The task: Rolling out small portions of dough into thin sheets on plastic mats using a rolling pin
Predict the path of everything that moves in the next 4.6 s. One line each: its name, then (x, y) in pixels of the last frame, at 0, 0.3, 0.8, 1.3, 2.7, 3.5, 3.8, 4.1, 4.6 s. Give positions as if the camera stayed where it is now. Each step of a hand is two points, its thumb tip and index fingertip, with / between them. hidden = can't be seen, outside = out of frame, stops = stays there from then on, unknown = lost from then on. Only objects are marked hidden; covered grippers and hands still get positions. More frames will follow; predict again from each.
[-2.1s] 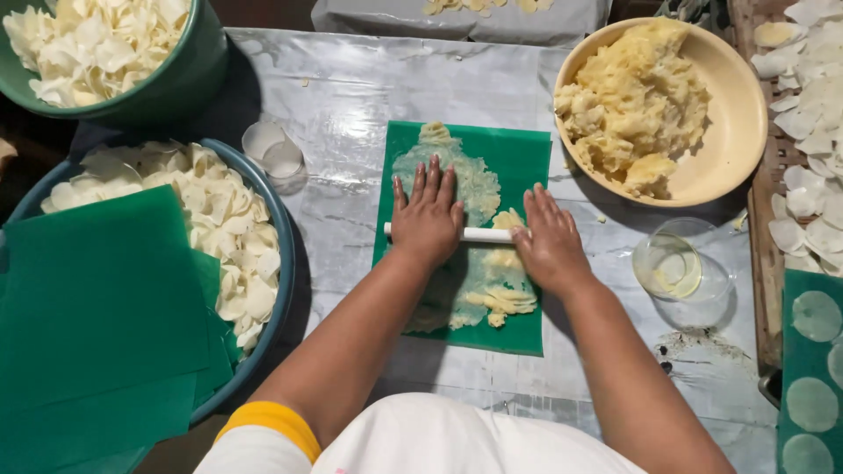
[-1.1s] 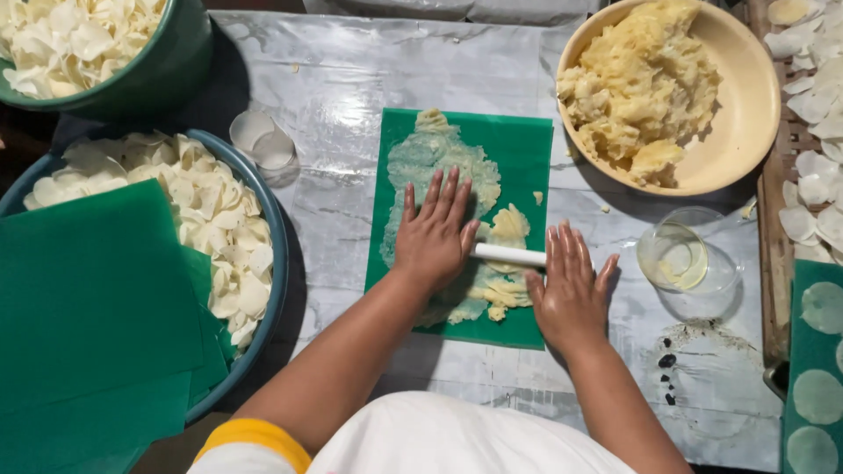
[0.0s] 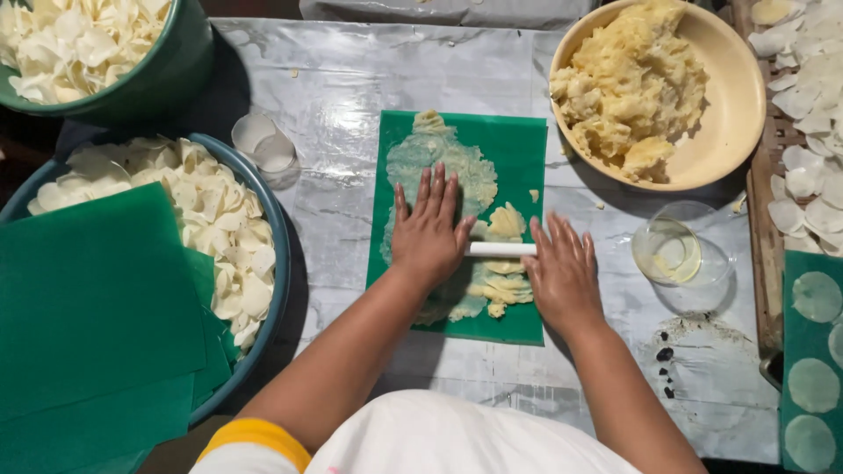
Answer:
white rolling pin: (490, 249) (492, 267) (494, 269) (495, 276) (486, 296) (482, 312) (476, 324) (472, 310) (481, 279)
left hand: (475, 216)/(453, 177) (478, 234)/(460, 191) (478, 233)/(464, 195) (475, 239)/(460, 199) (466, 270)/(459, 232) (452, 320)/(448, 288) (432, 325)/(437, 305) (431, 306)/(432, 287) (440, 280)/(448, 257)
right hand: (528, 257)/(536, 221) (541, 281)/(538, 248) (532, 278)/(548, 240) (529, 286)/(549, 246) (523, 309)/(541, 267) (537, 332)/(530, 314) (523, 342)/(515, 317) (520, 329)/(517, 316) (534, 306)/(518, 270)

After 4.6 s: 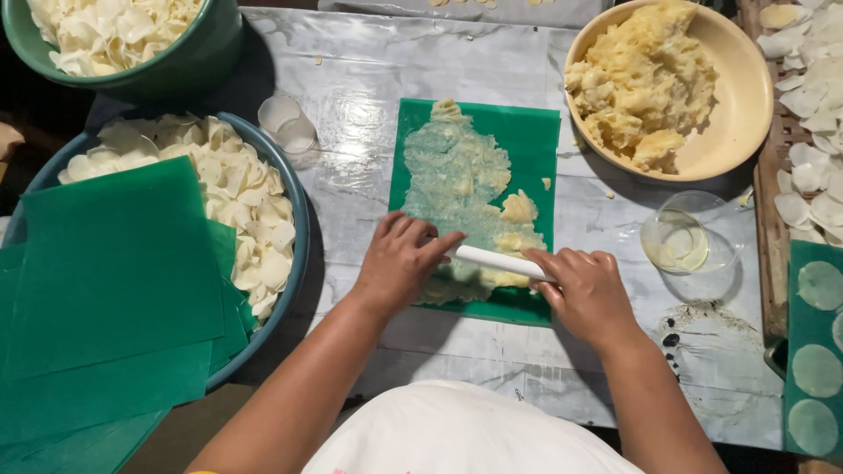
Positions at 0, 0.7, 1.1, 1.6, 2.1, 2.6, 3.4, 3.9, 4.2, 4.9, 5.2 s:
white rolling pin: (490, 259) (499, 254) (500, 276) (501, 269) (505, 269) (498, 273) (501, 268) (505, 282) (500, 277) (503, 259) (499, 255)
left hand: (450, 259)/(459, 237) (483, 255)/(479, 216) (482, 249)/(480, 214) (484, 243)/(478, 205) (479, 240)/(476, 202) (478, 246)/(474, 211) (484, 232)/(480, 194) (483, 255)/(471, 213) (487, 220)/(468, 183) (479, 228)/(468, 190) (479, 219)/(462, 179)
right hand: (541, 288)/(527, 252) (556, 284)/(541, 259) (551, 293)/(544, 254) (550, 293)/(546, 267) (539, 283)/(563, 244) (541, 274)/(567, 242) (530, 270)/(550, 231) (551, 296)/(540, 275) (539, 293)/(536, 276) (529, 276)/(548, 236) (526, 260)/(545, 218)

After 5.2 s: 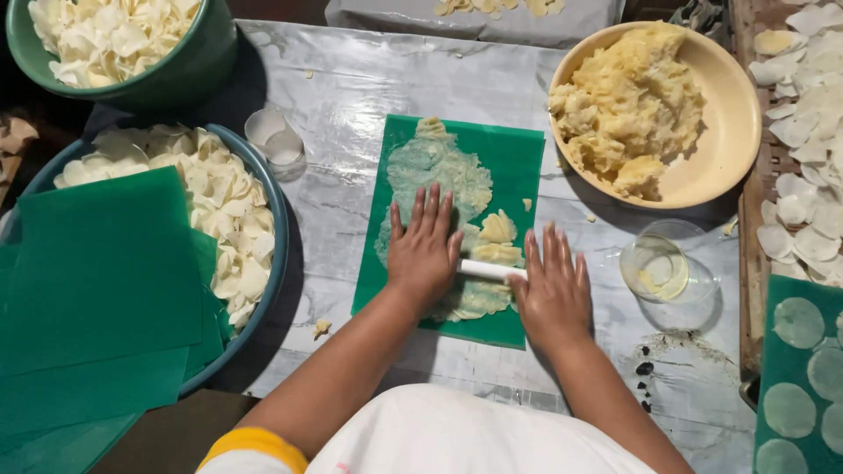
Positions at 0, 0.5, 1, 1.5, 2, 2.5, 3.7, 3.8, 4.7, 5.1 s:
white rolling pin: (483, 270) (479, 250) (481, 234) (480, 248) (487, 213) (486, 217) (466, 231) (443, 236) (431, 197) (440, 214)
small yellow lump of dough: (498, 228) (498, 228) (498, 228) (498, 228) (498, 228) (498, 228) (496, 214) (494, 214) (487, 240) (483, 242)
left hand: (463, 234)/(449, 194) (464, 199)/(446, 162) (465, 191)/(447, 158) (463, 221)/(454, 181) (469, 202)/(464, 172) (465, 196)/(460, 164) (441, 232)/(442, 224) (415, 239)/(417, 228) (376, 232)/(371, 217) (404, 233)/(401, 216)
right hand: (511, 276)/(531, 235) (507, 236)/(531, 202) (501, 214)/(526, 182) (516, 271)/(505, 243) (524, 236)/(516, 209) (504, 226)/(522, 191) (508, 210)/(508, 196) (504, 213)/(504, 201) (489, 270)/(490, 264) (501, 252)/(500, 249)

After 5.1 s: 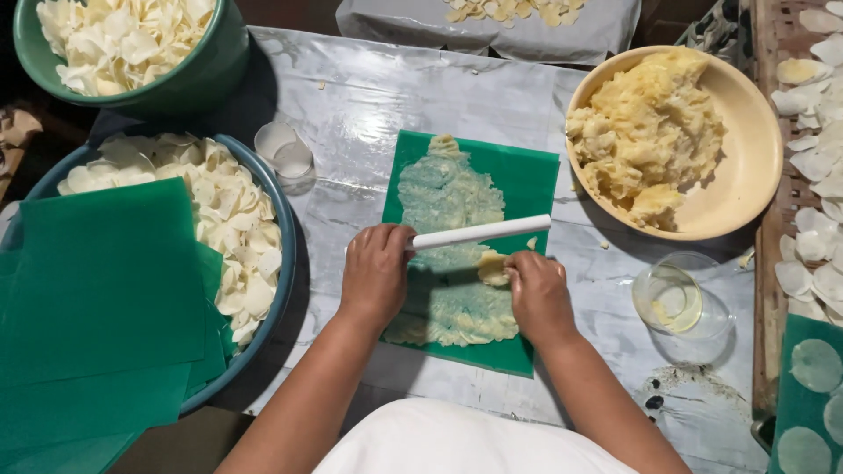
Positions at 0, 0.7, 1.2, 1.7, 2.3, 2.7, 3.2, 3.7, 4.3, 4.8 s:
white rolling pin: (450, 237) (475, 269) (478, 278) (478, 262) (475, 260) (491, 245) (489, 252) (487, 249) (484, 241) (480, 250)
small yellow lump of dough: (494, 267) (502, 234) stops
left hand: (413, 255)/(411, 238) (463, 264)/(463, 227) (463, 258)/(456, 220) (468, 226)/(455, 189) (465, 206)/(443, 173) (470, 206)/(460, 172) (468, 220)/(460, 183) (463, 224)/(458, 186) (463, 201)/(453, 166) (459, 211)/(444, 171)
right hand: (512, 275)/(510, 272) (509, 279)/(529, 242) (505, 287)/(531, 248) (506, 255)/(527, 215) (510, 280)/(511, 262) (528, 266)/(525, 230) (519, 272)/(533, 235) (509, 283)/(532, 242) (507, 250)/(535, 215) (501, 265)/(525, 226)

